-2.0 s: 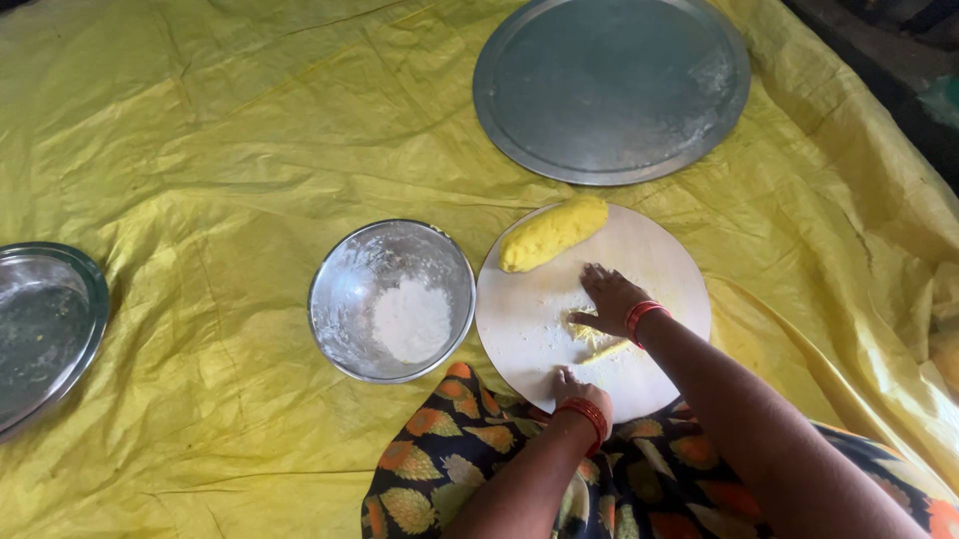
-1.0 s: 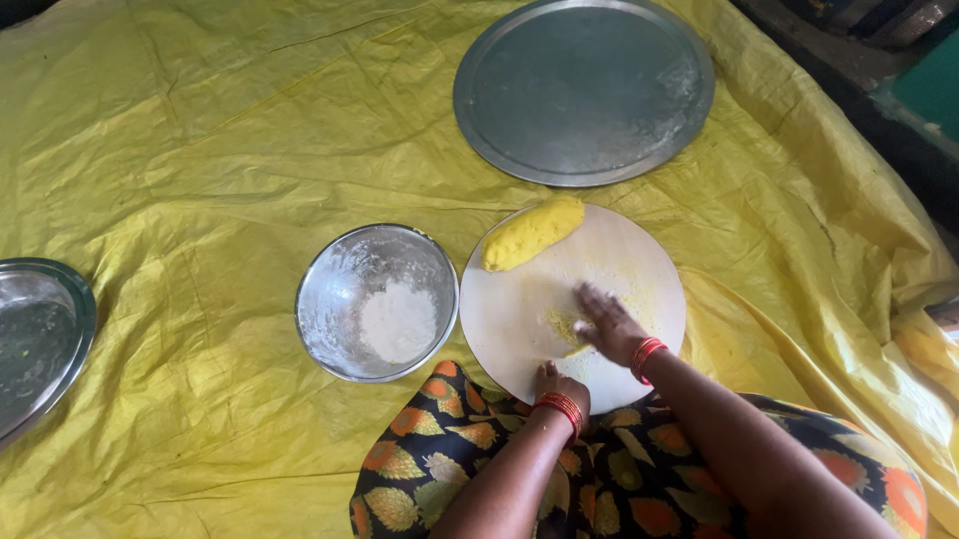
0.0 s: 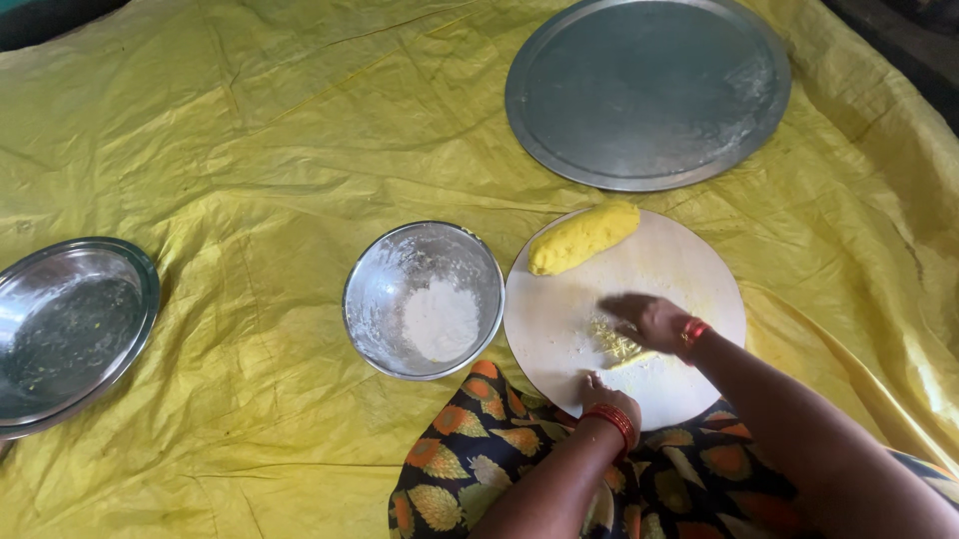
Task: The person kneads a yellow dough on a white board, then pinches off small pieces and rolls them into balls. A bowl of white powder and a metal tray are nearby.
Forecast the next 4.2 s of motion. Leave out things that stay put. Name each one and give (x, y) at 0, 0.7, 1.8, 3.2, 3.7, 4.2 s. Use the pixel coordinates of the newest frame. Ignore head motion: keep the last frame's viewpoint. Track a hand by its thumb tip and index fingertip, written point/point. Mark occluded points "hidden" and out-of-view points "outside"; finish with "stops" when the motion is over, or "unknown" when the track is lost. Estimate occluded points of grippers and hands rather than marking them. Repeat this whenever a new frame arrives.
small piece of yellow dough: (629, 358) hidden (618, 317) hidden (632, 312) (635, 316)
left hand: (621, 424)/(614, 405) (626, 413)/(620, 389) (621, 429)/(618, 399) (631, 438)/(614, 389) (670, 468)/(639, 448) (657, 451)/(634, 443)
right hand: (610, 325)/(600, 296) (613, 376)/(598, 330) (626, 313)/(616, 315) (603, 341)/(596, 321) (625, 300)/(642, 321) (639, 313)/(645, 309)

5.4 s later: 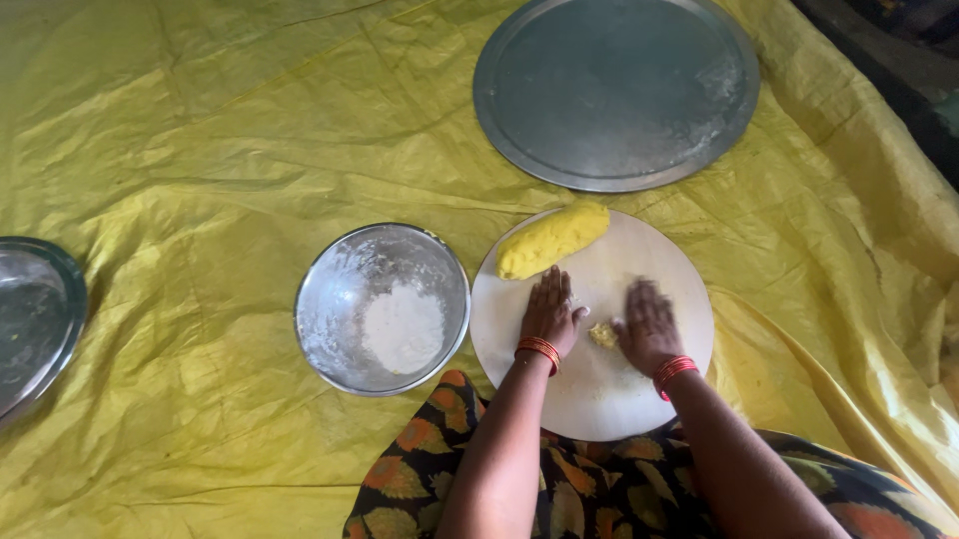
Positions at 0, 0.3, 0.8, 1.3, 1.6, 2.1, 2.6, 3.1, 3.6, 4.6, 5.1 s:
small piece of yellow dough: (602, 334) (602, 334) (602, 334) hidden hidden hidden hidden hidden hidden hidden (624, 338)
left hand: (583, 308)/(562, 274) (594, 314)/(591, 292) (579, 313)/(576, 289) (569, 424)/(540, 414) (575, 438)/(556, 413) (566, 440)/(557, 396) (567, 436)/(558, 402) (568, 431)/(563, 410) (571, 428)/(565, 416) (568, 440)/(562, 417) (563, 439)/(561, 414)
right hand: (612, 320)/(629, 282) (627, 303)/(631, 283) (596, 318)/(592, 301) (553, 359)/(564, 323) (549, 367)/(558, 326) (556, 271)/(588, 237) (565, 368)/(542, 336) (579, 368)/(590, 328) (594, 295)/(616, 261) (570, 371)/(570, 333) (616, 341)/(625, 318)

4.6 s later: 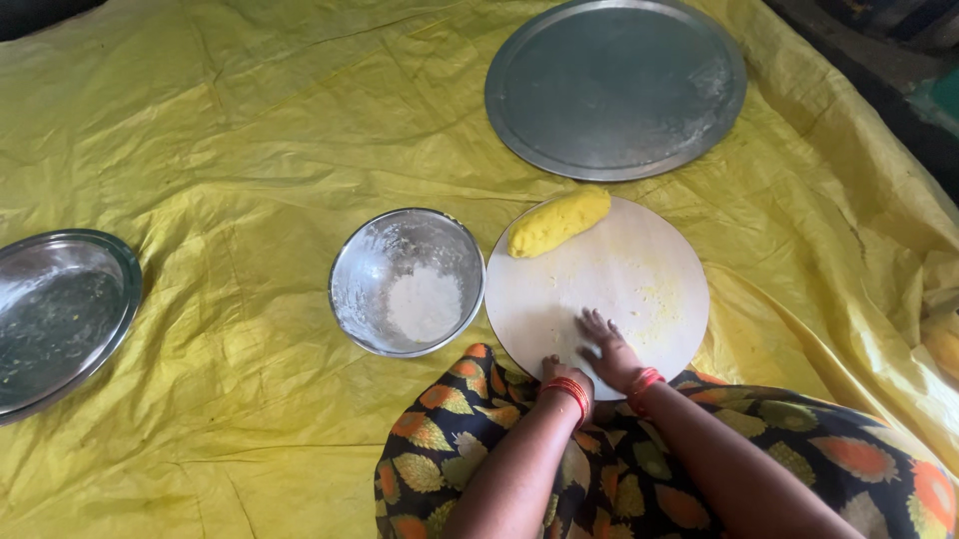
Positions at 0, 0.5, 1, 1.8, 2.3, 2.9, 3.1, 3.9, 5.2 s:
small piece of yellow dough: hidden (622, 308) (634, 303) (551, 329) (559, 292) (574, 328) hidden hidden (560, 316)
left hand: (576, 411)/(570, 392) (572, 411)/(570, 391) (556, 351)/(537, 333) (532, 316)/(505, 309) (536, 317)/(510, 316) (534, 311)/(512, 308) (532, 310)/(511, 301) (535, 293)/(512, 276) (540, 298)/(514, 283)
right hand: (577, 349)/(575, 315) (618, 322)/(626, 301) (636, 308)/(639, 302) (549, 335)/(557, 329) (557, 293)/(563, 287) (572, 327)/(566, 321) (562, 375)/(559, 332) (530, 314)/(527, 268) (561, 323)/(568, 315)

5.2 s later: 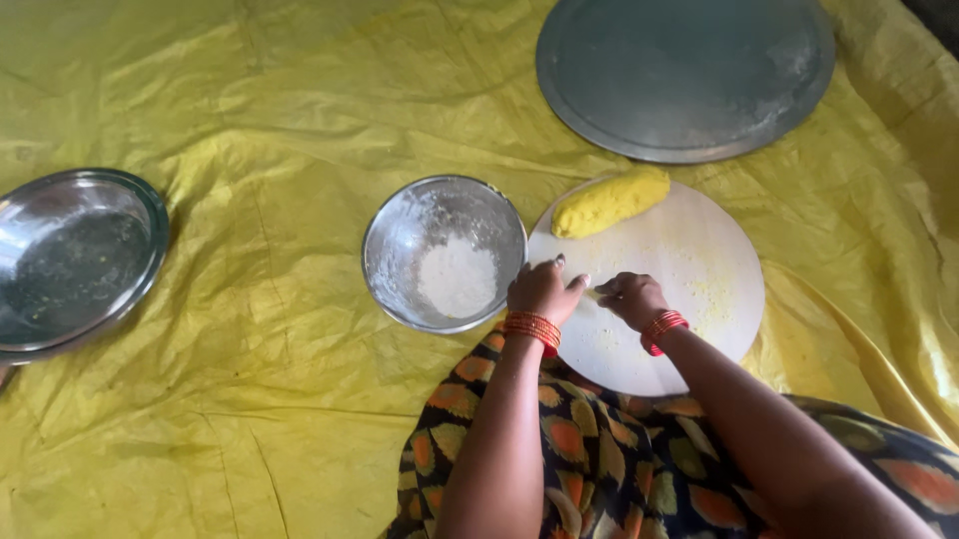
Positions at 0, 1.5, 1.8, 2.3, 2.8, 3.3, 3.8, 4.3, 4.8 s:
small piece of yellow dough: (599, 295) (677, 245) (676, 269) (713, 261) (686, 272) hidden hidden hidden (669, 307)
left hand: (589, 276)/(560, 257) (593, 282)/(566, 262) (593, 284)/(566, 265) (599, 287)/(572, 267) (602, 284)/(575, 266) (638, 373)/(625, 368) (619, 389)/(612, 387) (632, 380)/(626, 362) (645, 388)/(627, 376)
right hand: (600, 302)/(608, 294) (677, 253)/(677, 244) (681, 273)/(683, 265) (702, 263)/(706, 254) (693, 277)/(688, 270) (657, 321)/(676, 277) (655, 222)/(690, 189) (635, 336)/(674, 293) (691, 319)/(671, 301)

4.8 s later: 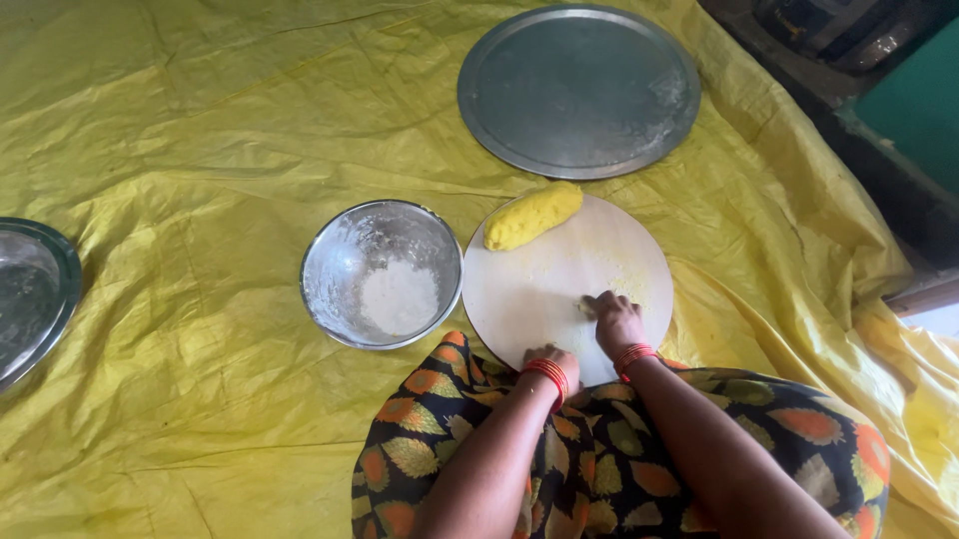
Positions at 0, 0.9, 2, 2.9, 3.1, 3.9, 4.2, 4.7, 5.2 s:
small piece of yellow dough: (587, 307) (603, 306) (606, 264) (609, 269) (608, 278) (575, 298) (571, 298) (608, 280) (623, 273)
left hand: (575, 381)/(559, 374) (577, 377)/(558, 375) (576, 394)/(552, 386) (575, 393)/(548, 384) (576, 387)/(549, 383) (582, 309)/(570, 287) (568, 295)/(573, 290) (556, 289)/(563, 283) (527, 281)/(530, 273)
right hand: (607, 315)/(588, 302) (644, 295)/(643, 283) (610, 266)/(620, 266) (613, 275)/(619, 272) (615, 282)/(619, 277) (589, 302)/(582, 278) (595, 296)/(583, 281) (627, 256)/(596, 259) (631, 235)/(628, 263)

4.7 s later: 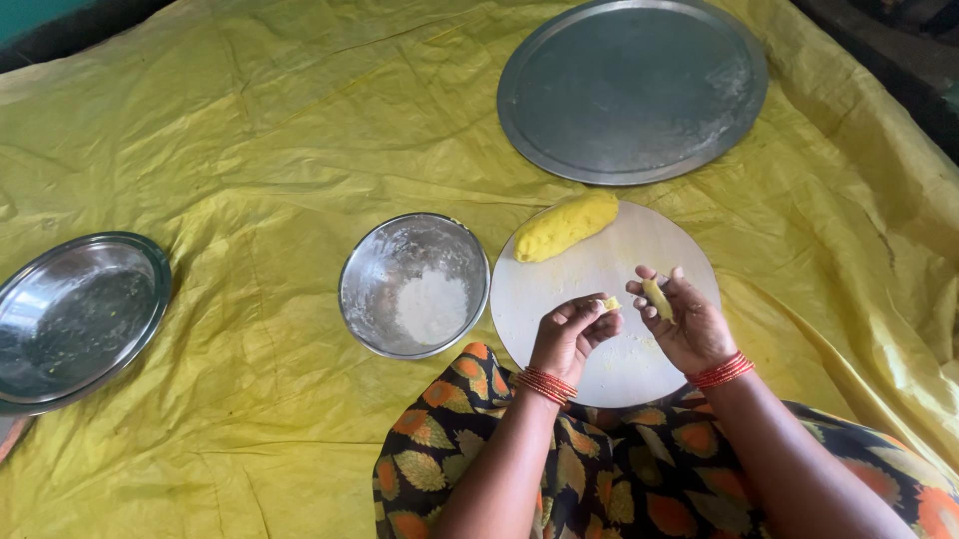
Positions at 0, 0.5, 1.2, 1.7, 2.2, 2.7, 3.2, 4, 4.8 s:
small piece of yellow dough: (658, 298) (674, 292) (663, 300) (655, 306) (677, 295) (711, 278) (712, 269) (715, 254) (751, 280)
left hand: (594, 307)/(603, 300) (569, 294)/(572, 286) (622, 327)/(597, 275) (630, 333)/(588, 283) (628, 341)/(604, 306) (622, 364)/(605, 336) (597, 339)/(563, 300) (557, 307)/(504, 297) (670, 365)/(658, 317)
right hand: (678, 275)/(645, 276) (683, 253)/(678, 282) (622, 311)/(606, 300) (643, 288)/(637, 285) (704, 252)/(678, 283) (722, 265)/(715, 255) (795, 233)/(753, 284) (753, 247)/(738, 232) (803, 223)/(781, 268)

